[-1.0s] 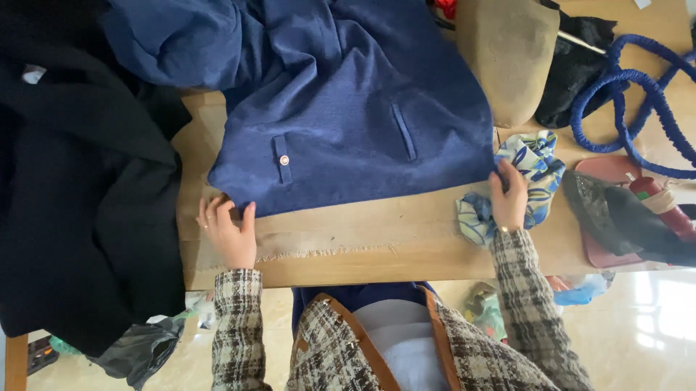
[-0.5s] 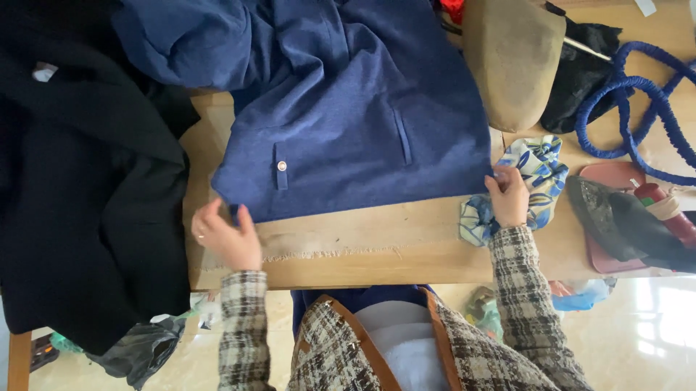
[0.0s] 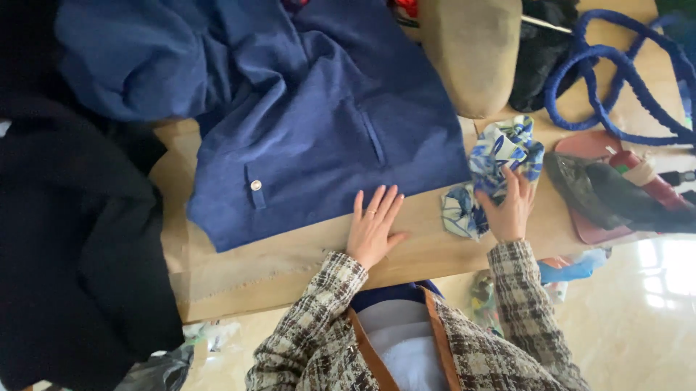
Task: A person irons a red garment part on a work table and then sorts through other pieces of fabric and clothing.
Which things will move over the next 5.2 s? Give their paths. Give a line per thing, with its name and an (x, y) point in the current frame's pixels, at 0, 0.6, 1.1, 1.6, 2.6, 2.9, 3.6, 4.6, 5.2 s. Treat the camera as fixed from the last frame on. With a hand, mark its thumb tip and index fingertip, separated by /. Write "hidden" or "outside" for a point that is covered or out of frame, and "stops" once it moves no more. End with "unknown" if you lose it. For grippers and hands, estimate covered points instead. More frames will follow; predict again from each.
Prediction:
blue floral cloth: (495, 174) (509, 188) (510, 189) (532, 220) (479, 287) (435, 231) (425, 212) (450, 242) (413, 228)
left hand: (408, 236)/(402, 196) (447, 223)/(447, 182) (523, 242)/(497, 198) (501, 260)/(500, 260) (418, 294)/(429, 289) (368, 209)/(362, 201) (370, 252)/(363, 257) (354, 299)/(356, 277) (326, 213)/(318, 212)
right hand: (483, 192)/(501, 168) (525, 184)/(549, 171) (501, 219)/(507, 215) (603, 230)/(597, 237) (645, 166)/(642, 149) (502, 137)/(516, 125) (503, 171)/(504, 172) (588, 265)/(578, 250) (502, 161)/(503, 152)

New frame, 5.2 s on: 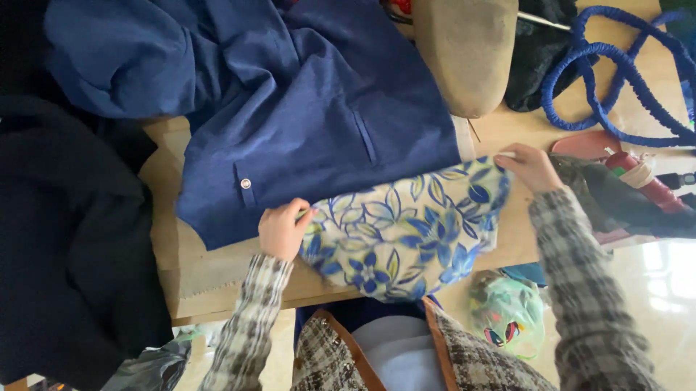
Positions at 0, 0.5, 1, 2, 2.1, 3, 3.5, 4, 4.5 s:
blue floral cloth: (402, 230) (403, 229) (410, 224) (408, 213) (407, 215) (400, 235) (385, 261) (382, 260) (390, 238)
steam iron with red handle: (625, 195) (625, 195) (625, 195) (625, 195) (626, 192) (492, 203) (391, 227) (370, 227) (484, 198)
left hand: (314, 214)/(306, 213) (398, 232)/(387, 195) (358, 235)/(344, 199) (396, 249)/(381, 202) (398, 249)/(380, 203) (354, 243)/(326, 221) (304, 249)/(295, 255) (292, 249)/(281, 244) (346, 246)/(327, 217)
right hand: (496, 163)/(498, 155) (408, 228)/(399, 187) (584, 169)/(597, 155) (675, 250)/outside (669, 246)/outside (482, 205)/(495, 181) (376, 239)/(390, 211) (352, 237)/(363, 209) (479, 209)/(490, 173)

